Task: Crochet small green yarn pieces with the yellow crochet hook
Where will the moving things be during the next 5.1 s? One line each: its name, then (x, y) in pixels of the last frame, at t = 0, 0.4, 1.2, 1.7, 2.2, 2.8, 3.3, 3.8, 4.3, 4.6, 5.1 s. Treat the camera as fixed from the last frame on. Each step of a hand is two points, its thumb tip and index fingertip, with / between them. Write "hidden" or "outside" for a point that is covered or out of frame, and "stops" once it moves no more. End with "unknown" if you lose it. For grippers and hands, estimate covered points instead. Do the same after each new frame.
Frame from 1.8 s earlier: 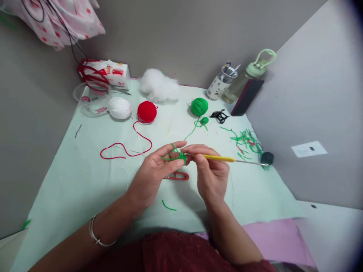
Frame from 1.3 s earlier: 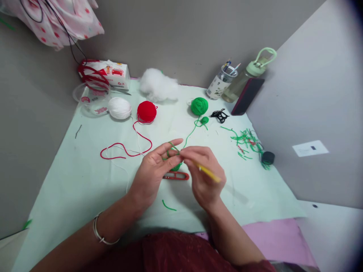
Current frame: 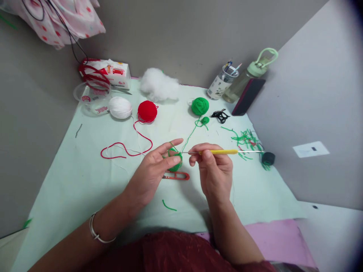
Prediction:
yellow crochet hook: (221, 152) (218, 148) (217, 152) (218, 150) (219, 150) (223, 154) (221, 150) (221, 151) (219, 151) (219, 155) (213, 159)
left hand: (182, 156)/(184, 140) (182, 159)/(187, 146) (186, 158)/(187, 150) (183, 155)/(181, 148) (182, 155)/(178, 154) (184, 159)/(184, 151) (182, 157)/(180, 155) (182, 157)/(181, 157) (184, 158)/(183, 157) (188, 162)/(189, 154) (185, 160)/(181, 140)
right hand: (203, 150)/(195, 151) (207, 146)/(198, 151) (200, 150)/(191, 151) (205, 147)/(197, 151) (206, 147)/(197, 150) (204, 150)/(198, 151) (206, 148)/(199, 151) (206, 148)/(198, 152) (203, 149)/(196, 152) (199, 152)/(193, 153) (191, 157)/(187, 155)

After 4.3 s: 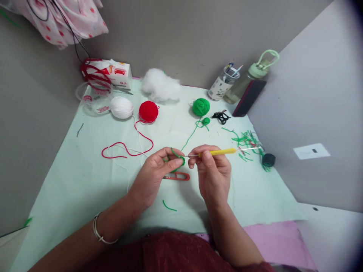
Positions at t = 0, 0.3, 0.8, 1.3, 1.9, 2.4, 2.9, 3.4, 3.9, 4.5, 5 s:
yellow crochet hook: (220, 152) (219, 156) (214, 160) (264, 168) (255, 135) (254, 136) (244, 170) (258, 147) (225, 166) (237, 142) (252, 140)
small green crochet piece: (182, 160) (183, 160) (182, 159) (200, 157) (192, 136) (187, 138) (186, 138) (185, 134) (186, 138) (190, 138) (190, 141)
loose coil of green yarn: (175, 165) (175, 165) (175, 165) (169, 146) (164, 157) (147, 171) hidden hidden hidden hidden hidden
left hand: (185, 159)/(184, 157) (189, 163)/(190, 154) (186, 161)/(182, 141) (205, 156)/(205, 127) (192, 132)/(192, 108) (187, 132)/(190, 116) (181, 140)/(191, 124) (187, 126)/(187, 110) (193, 136)/(191, 116) (194, 138)/(193, 119) (190, 139)/(192, 120)
right hand: (204, 150)/(196, 153) (200, 153)/(193, 154) (192, 157)/(188, 155) (221, 163)/(218, 157) (224, 130)/(213, 129) (230, 133)/(212, 134) (206, 151)/(192, 144) (224, 139)/(215, 135) (194, 144)/(189, 136) (209, 137)/(201, 134) (228, 137)/(212, 136)

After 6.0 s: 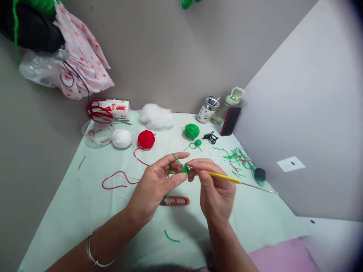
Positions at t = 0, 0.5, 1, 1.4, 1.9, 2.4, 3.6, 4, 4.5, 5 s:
yellow crochet hook: (222, 177) (223, 171) (219, 177) (218, 161) (224, 169) (233, 174) (213, 196) (222, 174) (231, 174) (226, 195)
right hand: (202, 168)/(194, 167) (203, 167)/(196, 167) (198, 172)/(192, 169) (211, 160)/(203, 166) (210, 165)/(201, 167) (214, 172)/(202, 170) (194, 176)/(189, 170) (202, 169)/(196, 167) (213, 170)/(202, 168) (201, 177)/(192, 172)

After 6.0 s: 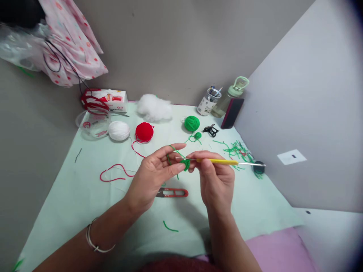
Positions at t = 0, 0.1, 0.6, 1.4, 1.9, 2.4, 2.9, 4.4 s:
yellow crochet hook: (220, 162) (220, 158) (233, 178) (223, 166) (233, 168) (222, 160) (231, 169) (217, 167)
small green crochet piece: (186, 164) (185, 164) (182, 164) (184, 166) (177, 158) (185, 164) stops
right hand: (202, 159)/(194, 157) (208, 156)/(197, 157) (208, 169)/(197, 165) (206, 160)/(197, 159) (205, 163)/(197, 159) (209, 157)/(199, 156) (212, 164)/(201, 160) (200, 162)/(194, 160)

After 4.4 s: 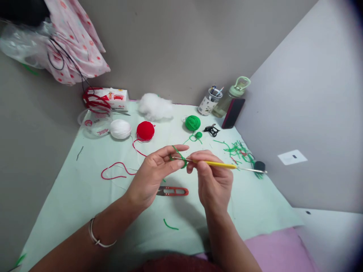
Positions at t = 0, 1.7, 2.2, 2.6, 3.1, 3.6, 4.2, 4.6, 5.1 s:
yellow crochet hook: (219, 165) (234, 151) (223, 151) (225, 151) (219, 167) (231, 180) (229, 160) (239, 179) (233, 188)
small green crochet piece: (184, 162) (234, 158) (220, 158) (220, 160) (198, 185) (190, 172) (190, 165) (186, 165) (185, 164)
left hand: (185, 157)/(186, 147) (126, 131)/(126, 122) unknown
right hand: (202, 160)/(196, 158) (238, 149)/(236, 150) (223, 149)/(219, 150) (222, 149)/(218, 152) (215, 166)/(206, 171) (207, 174)/(201, 170) (218, 156)/(205, 160) (214, 171)/(203, 167) (204, 172)/(199, 166)

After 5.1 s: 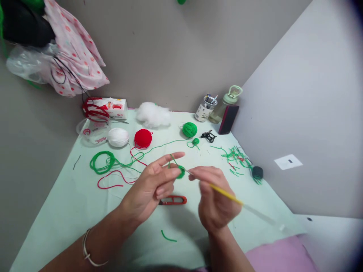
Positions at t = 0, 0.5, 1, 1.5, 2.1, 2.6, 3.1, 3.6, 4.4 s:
yellow crochet hook: (226, 195) (201, 205) (219, 173) (226, 177) (216, 179) (223, 170) (219, 165) (194, 207) (217, 181)
small green crochet piece: (180, 172) (180, 174) (183, 171) (180, 172) (182, 171) (176, 165) (183, 173) (180, 172) (184, 172)
right hand: (199, 180)/(193, 173) (190, 178)/(183, 173) (201, 169)/(194, 167) (207, 172)/(196, 170) (199, 169)/(191, 167) (204, 167)/(197, 166) (209, 163)/(200, 165) (184, 181)/(177, 175) (196, 171)/(191, 168)

